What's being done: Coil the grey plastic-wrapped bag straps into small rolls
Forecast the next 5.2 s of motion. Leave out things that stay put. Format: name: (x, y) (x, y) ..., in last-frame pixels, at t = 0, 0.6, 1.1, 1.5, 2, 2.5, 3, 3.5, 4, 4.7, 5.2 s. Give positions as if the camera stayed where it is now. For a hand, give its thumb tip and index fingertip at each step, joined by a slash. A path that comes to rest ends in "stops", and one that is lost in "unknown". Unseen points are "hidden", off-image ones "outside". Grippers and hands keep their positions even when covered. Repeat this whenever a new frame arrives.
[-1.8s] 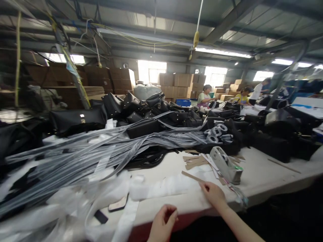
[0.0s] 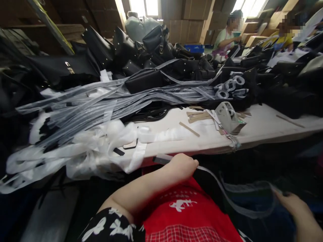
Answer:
grey plastic-wrapped strap: (227, 198) (201, 180) (201, 163) (217, 165) (199, 166) (213, 167) (223, 163) (200, 152) (215, 159) (202, 153) (199, 157)
left hand: (192, 166)/(192, 168) (189, 180)/(182, 188) (192, 140)/(196, 139) (216, 167)/(210, 182) (192, 137)/(195, 139) (214, 155)/(214, 173) (213, 162)/(207, 170) (191, 130)/(199, 141) (207, 156)/(202, 172) (205, 149)/(203, 152) (197, 142)/(200, 161)

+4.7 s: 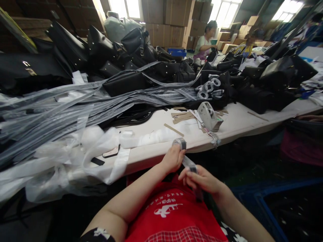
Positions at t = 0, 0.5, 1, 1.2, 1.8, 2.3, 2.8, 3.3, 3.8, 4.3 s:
grey plastic-wrapped strap: (184, 153) (182, 157) (181, 152) (180, 173) (176, 175) (168, 187) (164, 183) (161, 177) (163, 175) (164, 174)
left hand: (186, 149)/(185, 152) (179, 142)/(182, 161) (173, 141)/(177, 147) (184, 157)/(184, 157) (180, 161)/(181, 163) (171, 169)/(174, 173) (164, 171)/(168, 171) (159, 160)/(164, 162) (163, 160)/(164, 164) (165, 157)/(163, 161)
right hand: (187, 171)/(181, 179) (191, 155)/(185, 158) (183, 156)/(180, 159) (183, 173)/(183, 175) (179, 173)/(178, 174) (183, 166)/(181, 162) (176, 132)/(176, 132) (172, 156)/(171, 159) (177, 155)/(176, 158) (184, 153)/(184, 156)

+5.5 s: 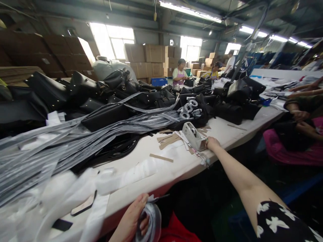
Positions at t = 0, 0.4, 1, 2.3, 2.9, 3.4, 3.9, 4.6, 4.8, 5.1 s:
grey plastic-wrapped strap: (150, 220) (152, 219) (144, 241) hidden (141, 232) (145, 227) (126, 236) (154, 226) (154, 234) (154, 234)
green lighter: hidden (198, 166) (175, 200) (152, 238) (220, 152) (212, 143) stops
left hand: (148, 195)/(149, 206) (158, 191)/(155, 206) (158, 213)/(155, 223) unknown
right hand: (203, 139)/(205, 139) (195, 168)/(191, 165) (179, 203)/(172, 202) (161, 222)/outside (218, 152)/(216, 154) (192, 155)/(191, 150) (173, 181)/(172, 185) (169, 162)/(169, 158) (166, 162)/(165, 161) (167, 170)/(164, 168)

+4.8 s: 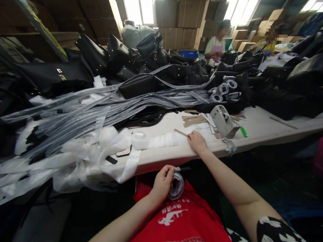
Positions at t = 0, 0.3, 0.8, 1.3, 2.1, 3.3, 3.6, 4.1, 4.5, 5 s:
grey plastic-wrapped strap: (176, 186) (176, 186) (178, 188) (176, 189) (167, 191) (173, 196) (174, 198) (174, 196) (173, 194) (172, 192)
brown cardboard strip: (184, 134) (184, 136) (188, 185) (187, 184) (172, 191) (168, 181) (168, 186) (171, 183) (179, 180) (177, 178)
left hand: (175, 169)/(177, 173) (174, 170)/(175, 175) (175, 168)/(179, 174) (173, 174)/(175, 178) (163, 176)/(164, 181) (168, 187)/(168, 194) (168, 194)/(169, 198) (172, 183)/(173, 189) (177, 185)/(175, 186) (173, 183)/(172, 184)
right hand: (189, 138)/(188, 137) (193, 143)/(190, 142) (197, 183)/(201, 190) (183, 183)/(186, 185) (175, 190)/(176, 192) (181, 201)/(182, 202) (182, 205)/(182, 209) (176, 186)/(180, 188) (178, 165)/(177, 177) (174, 170)/(174, 178)

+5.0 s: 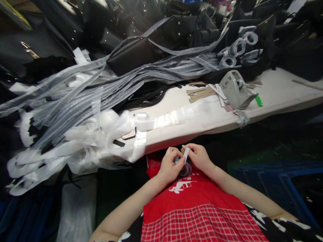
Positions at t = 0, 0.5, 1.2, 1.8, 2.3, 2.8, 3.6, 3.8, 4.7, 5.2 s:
grey plastic-wrapped strap: (183, 167) (184, 166) (185, 166) (187, 166) (181, 158) (187, 152) (197, 153) (200, 156) (190, 145) (188, 145)
brown cardboard strip: (186, 154) (184, 154) (185, 159) (188, 161) (182, 153) (188, 147) (192, 149) (196, 152) (188, 146) (186, 147)
left hand: (183, 158)/(183, 160) (182, 158)/(181, 154) (188, 163)/(185, 161) (190, 162)/(186, 165) (186, 153)/(186, 151) (191, 146)/(190, 143) (194, 148)/(193, 142) (196, 152)/(196, 146) (190, 146)/(188, 138) (187, 147)/(187, 139)
right hand: (183, 147)/(183, 154) (184, 155)/(184, 153) (186, 156)/(184, 156) (187, 157)/(188, 158) (189, 158)/(180, 150) (194, 153)/(188, 144) (258, 86)/(254, 89) (251, 87)/(249, 92) (198, 145)/(198, 148) (188, 148)/(192, 153)

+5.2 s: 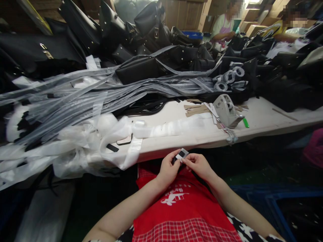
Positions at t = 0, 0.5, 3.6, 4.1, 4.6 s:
grey plastic-wrapped strap: (182, 157) (179, 154) (238, 81) (240, 85) (240, 85)
right hand: (182, 160)/(185, 165) (179, 160)/(179, 163) (239, 87)/(237, 88) (185, 95)/(183, 89) (165, 95)/(167, 92)

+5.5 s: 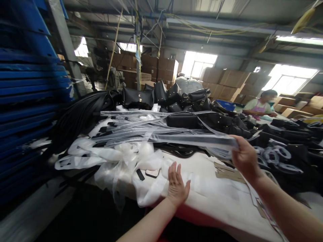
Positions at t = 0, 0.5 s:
left hand: (186, 177)/(179, 164) (183, 190)/(189, 176)

